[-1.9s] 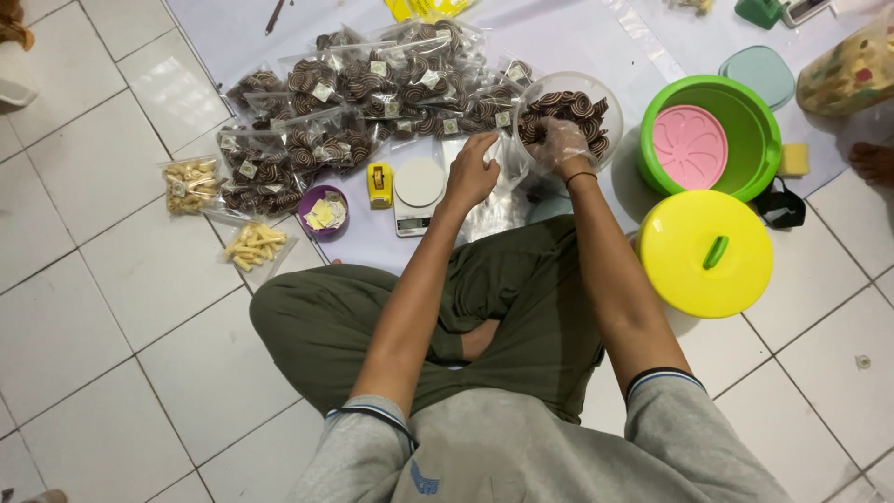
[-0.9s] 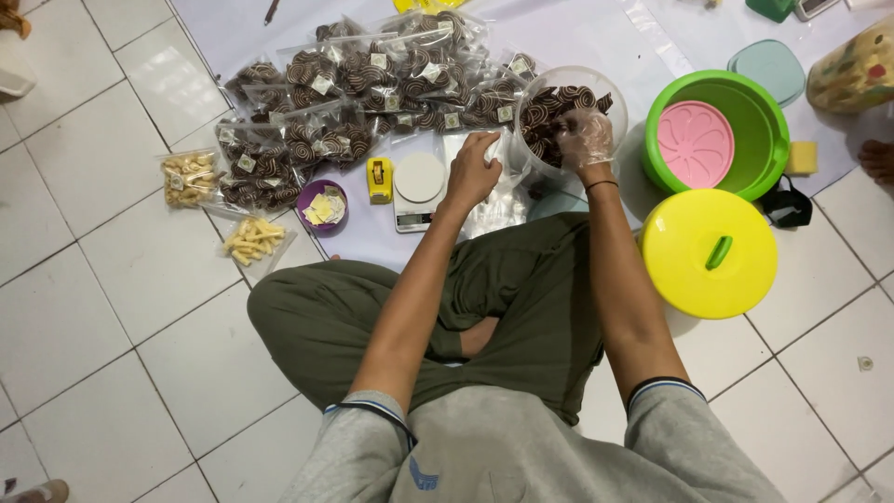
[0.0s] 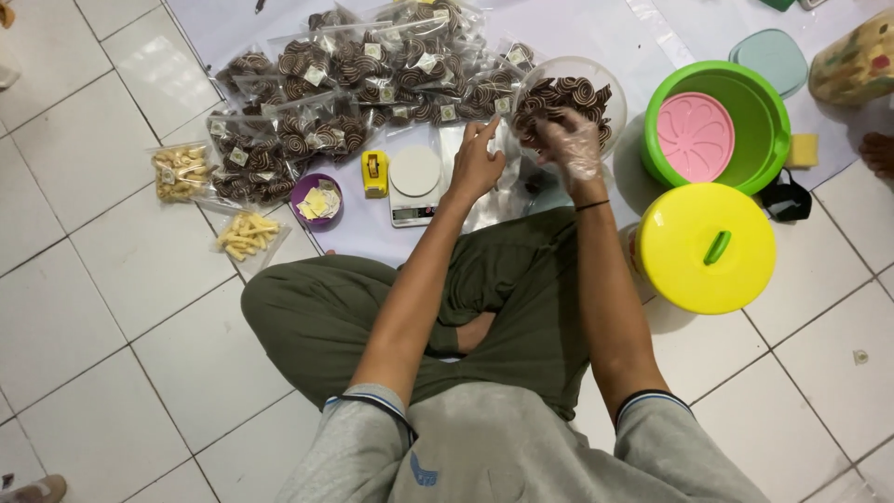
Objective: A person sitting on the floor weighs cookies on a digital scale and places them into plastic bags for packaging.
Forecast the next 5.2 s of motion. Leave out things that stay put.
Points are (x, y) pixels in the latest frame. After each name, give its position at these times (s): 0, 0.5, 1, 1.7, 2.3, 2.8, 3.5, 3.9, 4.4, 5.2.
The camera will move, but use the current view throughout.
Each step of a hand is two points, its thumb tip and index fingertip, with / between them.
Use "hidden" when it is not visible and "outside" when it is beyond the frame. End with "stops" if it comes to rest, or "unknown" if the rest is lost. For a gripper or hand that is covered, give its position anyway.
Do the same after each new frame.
handful of brown spiral cookies: (536, 129) (514, 143) hidden hidden hidden hidden hidden hidden hidden hidden
handful of brown spiral cookies: hidden hidden hidden (554, 126) (507, 148) hidden hidden hidden hidden hidden
handful of brown spiral cookies: hidden hidden hidden hidden hidden hidden hidden (574, 121) (568, 121) (498, 157)
right hand: (536, 121)/(539, 112) (520, 144)/(525, 135) (539, 133)/(530, 118) (554, 137)/(557, 126) (507, 158)/(508, 144) (565, 144)/(579, 119) (554, 141)/(552, 122) (570, 120)/(565, 112) (565, 113)/(569, 101) (517, 156)/(502, 136)

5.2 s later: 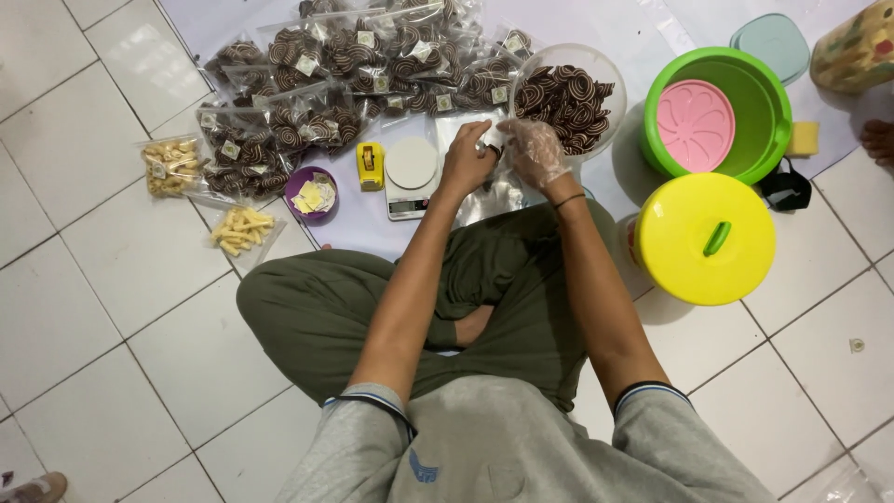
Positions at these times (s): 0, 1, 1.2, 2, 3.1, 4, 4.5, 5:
clear plastic cookie bag: (497, 156) (410, 154) (396, 164) stops
left hand: (489, 153)/(489, 124) (341, 190)/(330, 177) (345, 200)/(335, 186) (350, 195)/(341, 179) (473, 161)/(477, 147) (432, 155)/(431, 136) (366, 187)/(363, 172) (364, 197)/(361, 181)
right hand: (512, 146)/(497, 126) (432, 140)/(430, 142) (455, 164)/(450, 163) (486, 165)/(474, 150) (576, 120)/(581, 95) (562, 114)/(569, 94) (546, 107)/(551, 102) (584, 91)/(584, 89)

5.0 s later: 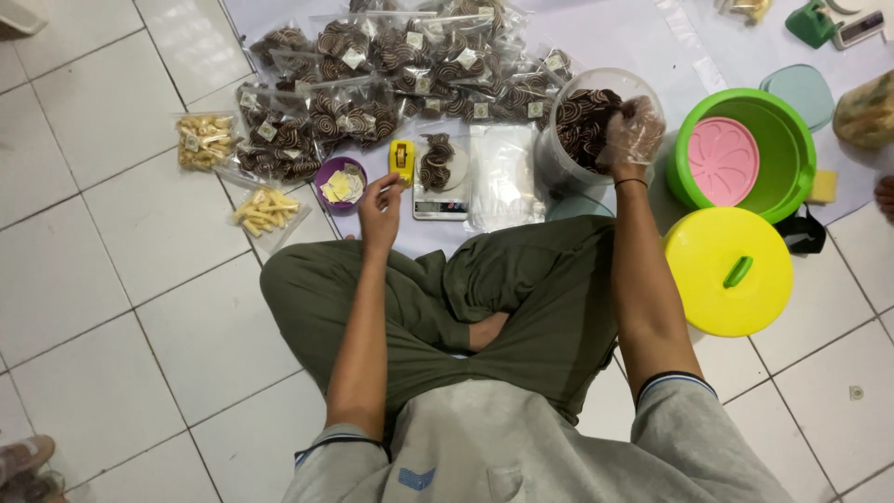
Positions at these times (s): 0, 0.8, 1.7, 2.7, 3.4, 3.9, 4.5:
clear plastic cookie bag: (436, 161) (436, 161) (436, 161) (435, 170) (436, 168) (436, 168) (454, 169)
brown spiral cookie: (627, 110) (497, 147) (485, 167) hidden hidden hidden hidden
left hand: (398, 189)/(397, 173) (393, 198)/(394, 184) (393, 199)/(392, 183) (433, 211)/(425, 183) (381, 197)/(376, 172) (383, 198)/(379, 174) (395, 205)/(392, 182)
right hand: (622, 113)/(622, 112) (503, 139)/(510, 141) (492, 156)/(487, 152) (480, 177)/(463, 156) (511, 163)/(500, 152) (511, 160)/(502, 152) (464, 143)/(471, 146)

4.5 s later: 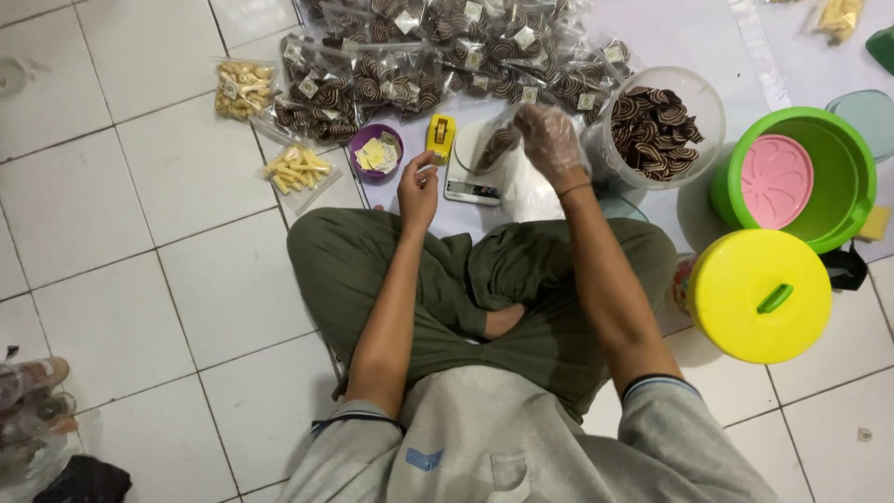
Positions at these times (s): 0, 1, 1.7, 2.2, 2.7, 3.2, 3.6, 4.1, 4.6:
clear plastic cookie bag: (499, 144) (485, 137) (485, 137) (485, 137) (517, 144) (498, 128) (513, 156) (511, 159) (516, 152)
left hand: (433, 174)/(432, 150) (450, 180)/(453, 160) (438, 172)/(440, 151) (396, 147)/(400, 130) (387, 158)/(395, 151) (385, 150)/(388, 151) (384, 141)/(382, 139) (387, 141)/(386, 139) (395, 156)/(389, 152)
right hand: (514, 118)/(521, 122) (527, 151)/(537, 145) (574, 127)/(580, 126) (520, 153)/(539, 134) (531, 118)/(528, 122) (521, 125)/(518, 124) (523, 133)/(521, 138) (517, 138)/(517, 142) (526, 134)/(530, 141)

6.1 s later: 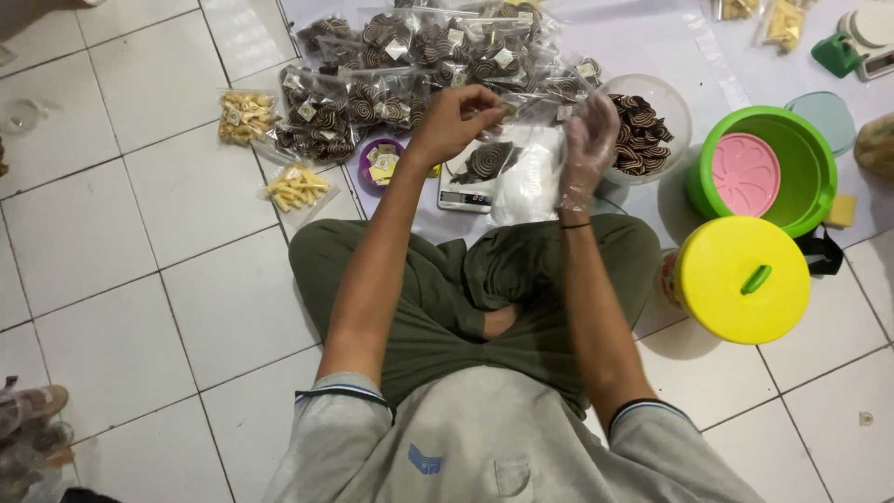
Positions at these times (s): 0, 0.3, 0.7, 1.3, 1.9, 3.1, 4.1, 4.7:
clear plastic cookie bag: (487, 155) (526, 133) (500, 150) (492, 156) (487, 171) (504, 163) (471, 177) (467, 184)
small paper label: (504, 109) (517, 87) hidden hidden hidden hidden hidden hidden
left hand: (501, 115)/(503, 110) (514, 97)/(518, 90) (450, 125)/(446, 121) (480, 168)/(476, 165) (491, 156)/(479, 154) (473, 119)/(476, 120) (463, 132)/(478, 138) (448, 125)/(467, 123)
right hand: (564, 119)/(600, 96) (569, 158)/(511, 125) (533, 136)/(504, 136) (520, 134)/(493, 135) (516, 142)/(489, 145) (543, 145)/(516, 137) (481, 154)/(495, 95) (499, 132)/(517, 126)

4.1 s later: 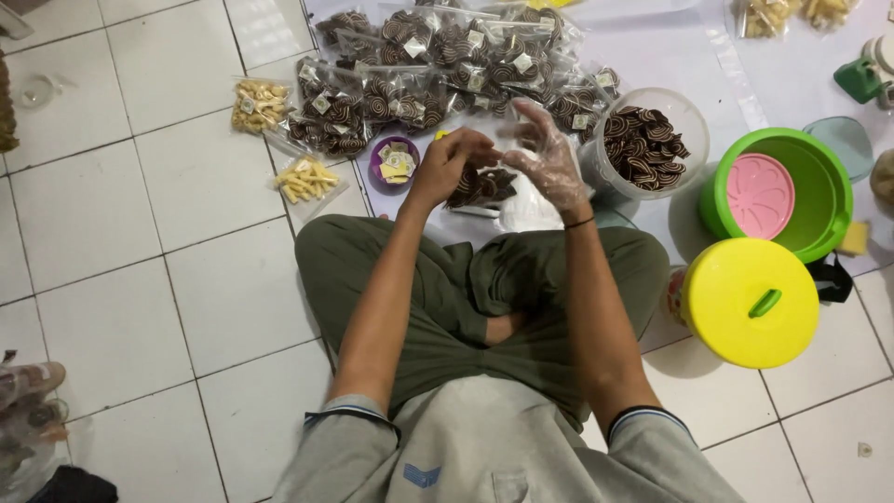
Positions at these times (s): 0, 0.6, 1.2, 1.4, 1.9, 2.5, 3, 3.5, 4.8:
clear plastic cookie bag: (483, 182) (479, 189) (476, 206) (479, 211) (477, 211) (471, 208) (474, 208) (472, 210) (473, 200)
left hand: (478, 136)/(493, 143) (464, 128)/(483, 127) (468, 189)/(474, 185) (465, 182)/(471, 179) (461, 175)/(462, 169) (466, 170)/(456, 174) (466, 169)/(463, 170) (466, 173)/(466, 170) (455, 168)/(458, 164)
right hand: (495, 160)/(513, 101) (515, 138)/(532, 133) (507, 179)/(503, 178) (508, 173)/(503, 169) (506, 171)/(500, 165) (505, 168)/(494, 166) (497, 170)/(497, 167) (493, 170)/(491, 169) (497, 167)/(490, 162)

